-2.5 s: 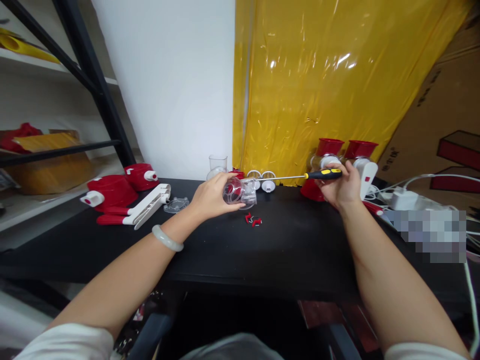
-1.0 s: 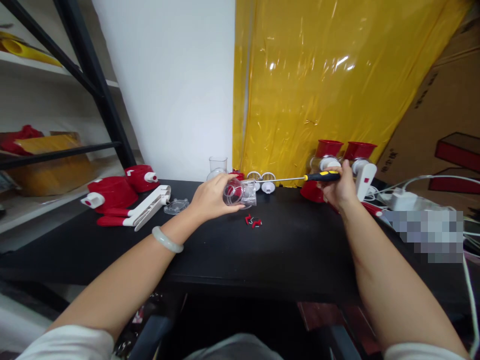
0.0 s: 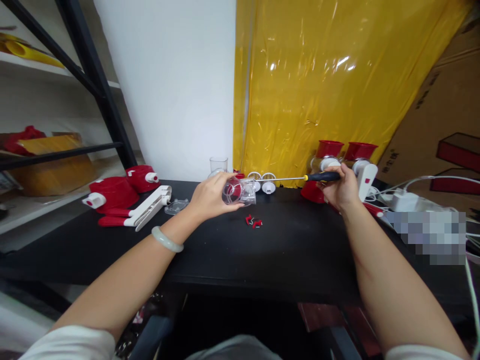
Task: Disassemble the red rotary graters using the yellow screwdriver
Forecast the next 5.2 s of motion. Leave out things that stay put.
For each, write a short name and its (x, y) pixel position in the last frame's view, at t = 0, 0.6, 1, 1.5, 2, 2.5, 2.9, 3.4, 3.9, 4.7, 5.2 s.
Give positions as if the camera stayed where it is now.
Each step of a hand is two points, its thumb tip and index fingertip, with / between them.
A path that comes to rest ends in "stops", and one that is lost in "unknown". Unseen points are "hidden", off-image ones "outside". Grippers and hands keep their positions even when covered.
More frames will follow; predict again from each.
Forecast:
right hand: (342, 161)/(332, 171) (330, 166)/(331, 170) (323, 167)/(325, 171) (321, 168)/(326, 169) (327, 165)/(327, 171) (325, 164)/(325, 174) (342, 160)/(332, 169) (335, 163)/(333, 169) (331, 165)/(329, 170) (336, 167)/(334, 168) (335, 166)/(335, 169)

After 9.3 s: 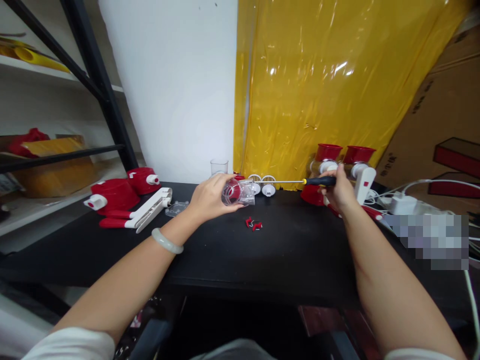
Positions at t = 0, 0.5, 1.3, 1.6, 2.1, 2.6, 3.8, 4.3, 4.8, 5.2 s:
yellow and black screwdriver: (305, 181) (303, 181) (304, 179) (302, 180) (302, 180) (306, 194) (302, 196) stops
clear plastic grater housing: (238, 193) (238, 193) (239, 193) (238, 193) (239, 197) (239, 193) (232, 183) stops
left hand: (242, 204)/(238, 177) (241, 204)/(237, 177) (241, 205)/(236, 178) (240, 205)/(236, 178) (239, 209)/(237, 183) (238, 204)/(242, 178) (248, 215)/(251, 200) (249, 215)/(253, 208) (250, 216)/(249, 212) (252, 219)/(250, 217)
right hand: (338, 163)/(326, 176) (336, 165)/(320, 174) (329, 173)/(329, 172) (319, 175)/(326, 174) (321, 167)/(323, 172) (326, 179)/(327, 184) (323, 180)/(323, 187) stops

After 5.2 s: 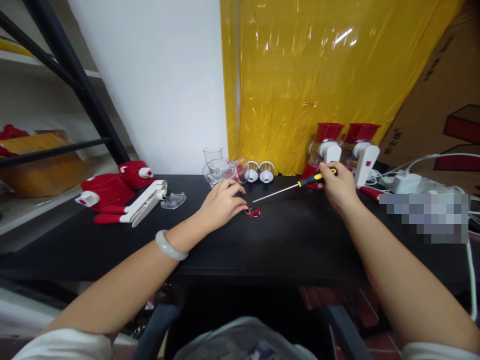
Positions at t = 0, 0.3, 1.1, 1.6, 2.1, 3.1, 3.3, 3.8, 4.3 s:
yellow and black screwdriver: (299, 184) (297, 185) (311, 175) (314, 173) (306, 176) (301, 180) stops
clear plastic grater housing: (224, 172) (224, 172) (223, 177) (231, 181) (235, 188) (235, 192) stops
left hand: (247, 207)/(246, 205) (251, 209)/(250, 208) (228, 192)/(213, 163) (229, 196)/(233, 164) (231, 202)/(243, 176) (232, 204)/(248, 180) stops
right hand: (319, 163)/(321, 170) (316, 165)/(319, 171) (338, 156)/(340, 165) (341, 154)/(343, 165) (332, 156)/(333, 167) (329, 159)/(323, 169) (324, 161)/(322, 169) (320, 164)/(320, 171) (320, 166)/(320, 172)

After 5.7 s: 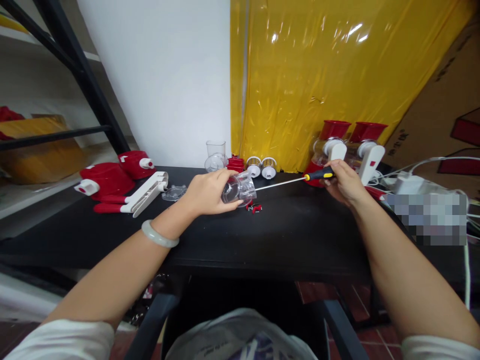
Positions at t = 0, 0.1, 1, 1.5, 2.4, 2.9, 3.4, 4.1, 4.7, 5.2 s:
right hand: (330, 163)/(329, 168) (331, 162)/(330, 166) (342, 155)/(332, 166) (343, 157)/(334, 166) (334, 169)/(335, 164) (329, 163)/(330, 167) (342, 155)/(330, 168) (330, 162)/(331, 168) (331, 164)/(333, 165) (335, 158)/(330, 168)

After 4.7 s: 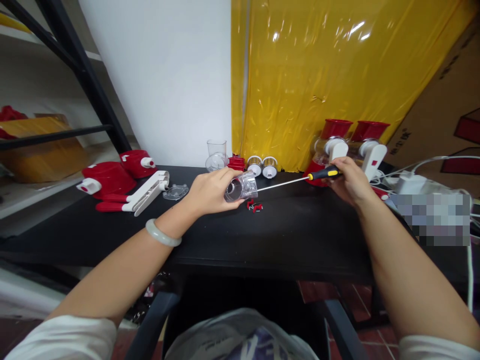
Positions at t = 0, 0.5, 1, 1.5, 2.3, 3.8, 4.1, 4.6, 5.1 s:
right hand: (332, 163)/(334, 164) (336, 157)/(331, 167) (346, 155)/(333, 167) (342, 165)/(337, 164) (340, 156)/(332, 169) (337, 169)/(339, 162) (348, 155)/(336, 164) (342, 161)/(337, 164) (337, 168)/(337, 163)

